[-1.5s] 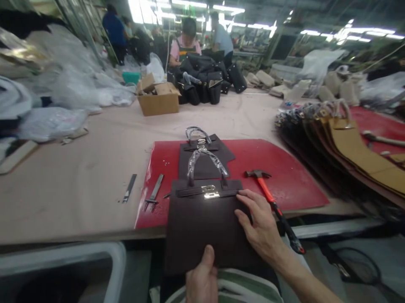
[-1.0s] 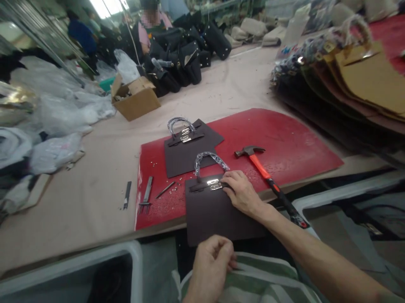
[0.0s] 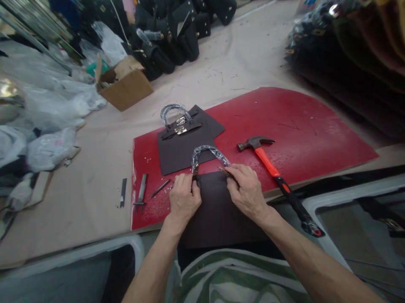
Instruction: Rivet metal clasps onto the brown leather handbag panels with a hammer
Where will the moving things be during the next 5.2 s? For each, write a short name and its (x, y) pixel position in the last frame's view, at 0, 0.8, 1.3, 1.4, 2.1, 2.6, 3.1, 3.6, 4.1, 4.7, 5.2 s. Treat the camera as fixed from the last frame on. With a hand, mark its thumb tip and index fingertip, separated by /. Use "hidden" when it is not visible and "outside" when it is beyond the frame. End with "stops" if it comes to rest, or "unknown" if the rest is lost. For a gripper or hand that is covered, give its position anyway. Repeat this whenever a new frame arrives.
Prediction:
flat steel punch: (123, 193) (123, 193) (123, 193) (123, 193) (123, 193) (123, 193) (123, 193) (123, 189) (115, 190) (177, 191) (193, 194)
left hand: (192, 181)/(196, 180) (191, 184)/(188, 189) (192, 182)/(190, 176) (189, 181)/(189, 177) (193, 185)/(193, 186) (161, 188)/(165, 187) (144, 189)/(141, 191) (117, 191)/(116, 196) (114, 192)/(115, 196) (181, 194)/(176, 189) (198, 194)/(196, 190)
right hand: (231, 177)/(224, 170) (233, 174)/(234, 179) (230, 173)/(227, 168) (232, 172)/(227, 169) (222, 183)/(223, 168) (219, 185)/(223, 167) (220, 185)/(222, 170) (215, 186)/(213, 167) (220, 186)/(221, 170) stops

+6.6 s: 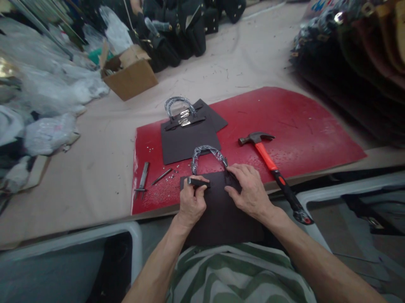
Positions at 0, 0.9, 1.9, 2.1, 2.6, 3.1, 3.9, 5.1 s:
claw hammer with orange and black handle: (274, 169) (274, 169) (274, 169) (274, 169) (274, 169) (283, 175) (300, 213) (273, 164)
flat steel punch: (198, 183) (196, 185) (204, 180) (204, 179) (208, 182) (211, 183) (213, 182) (194, 178)
left hand: (202, 184)/(204, 181) (201, 185)/(200, 182) (208, 182)/(209, 180) (209, 182)/(210, 180) (212, 184)/(215, 181) (214, 185)/(217, 182) (214, 186)/(217, 181) (200, 180)/(200, 176)
right hand: (227, 185)/(226, 169) (236, 197)/(234, 191) (236, 195)/(233, 190) (235, 196)/(234, 191) (263, 182)/(267, 180) (270, 172)/(276, 175) (296, 207)/(309, 223) (223, 188)/(222, 169)

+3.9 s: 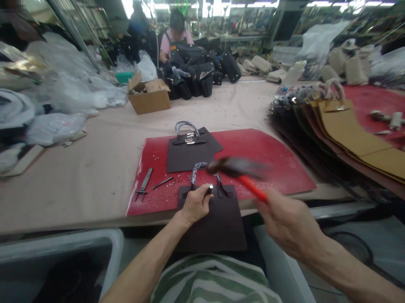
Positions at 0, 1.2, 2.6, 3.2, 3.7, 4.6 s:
claw hammer with orange and black handle: (269, 202) (255, 183) (255, 183) (255, 187) (263, 187) (262, 209)
flat steel punch: (211, 189) (196, 184) (200, 189) (203, 189) (200, 187) (203, 190)
left hand: (209, 194)/(213, 190) (200, 187)/(200, 184) (202, 192)/(205, 190) stops
right hand: (266, 195)/(273, 208) (215, 199)/(216, 182) (226, 190)/(224, 179) (246, 182)/(248, 183) (254, 181)/(261, 197) (254, 203)/(258, 217)

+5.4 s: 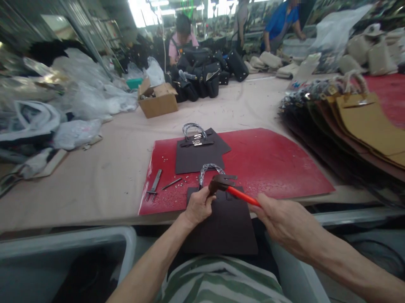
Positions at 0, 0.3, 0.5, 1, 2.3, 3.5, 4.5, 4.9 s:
claw hammer with orange and black handle: (261, 205) (263, 205) (272, 203) (260, 182) stops
flat steel punch: (211, 193) (212, 191) (212, 191) (212, 193) (125, 185) (127, 191) stops
thin round hole punch: (172, 183) (172, 183) (172, 183) (172, 183) (172, 183) (176, 176) (209, 186) (213, 187)
left hand: (211, 195)/(215, 193) (212, 196)/(216, 192) (212, 196)/(215, 193) (212, 196)/(215, 193) (127, 191)/(125, 191) (174, 179)/(174, 180) (209, 187)/(209, 186) (212, 188)/(216, 189)
right hand: (257, 202)/(267, 214) (259, 206)/(264, 217) (260, 199)/(268, 212) (240, 188)/(240, 178) (224, 197)/(221, 185) (220, 196)/(219, 183) (222, 196)/(219, 183) (234, 187)/(232, 178)

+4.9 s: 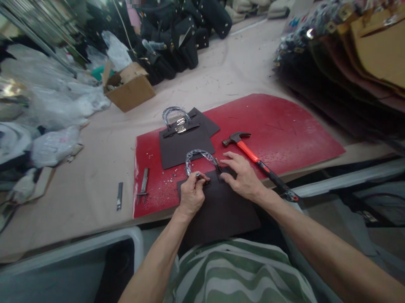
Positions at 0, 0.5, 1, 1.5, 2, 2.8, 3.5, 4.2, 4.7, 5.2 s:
claw hammer with orange and black handle: (258, 162) (258, 165) (257, 174) (269, 177) (255, 196) (258, 159) stops
flat steel punch: (120, 195) (120, 195) (120, 195) (120, 195) (120, 195) (120, 195) hidden hidden (122, 187) (120, 187)
thin round hole punch: (202, 177) (204, 177) (205, 177) (206, 177) (207, 182) (202, 178) (162, 183) (133, 186) stops
right hand: (225, 171)/(222, 161) (263, 163)/(261, 163) (245, 167)/(248, 167) (245, 171)/(259, 182) (240, 191)/(252, 201) (215, 183)/(212, 164) (215, 184)/(212, 162) (215, 186)/(214, 160) (215, 183)/(214, 159) (214, 181)/(213, 159)

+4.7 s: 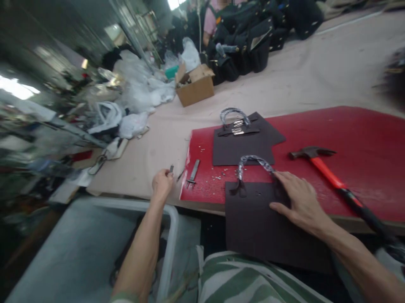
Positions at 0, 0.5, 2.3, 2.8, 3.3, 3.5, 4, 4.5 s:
brown leather handbag panel with wrapped handle: (266, 219) (262, 221) (221, 213) hidden hidden hidden hidden hidden
brown leather handbag panel with metal clasp: (240, 146) (240, 146) (240, 146) (240, 146) (240, 146) (240, 146) (234, 149) (236, 179)
left hand: (170, 174)/(170, 173) (173, 174)/(173, 175) (230, 217)/(231, 210) unknown

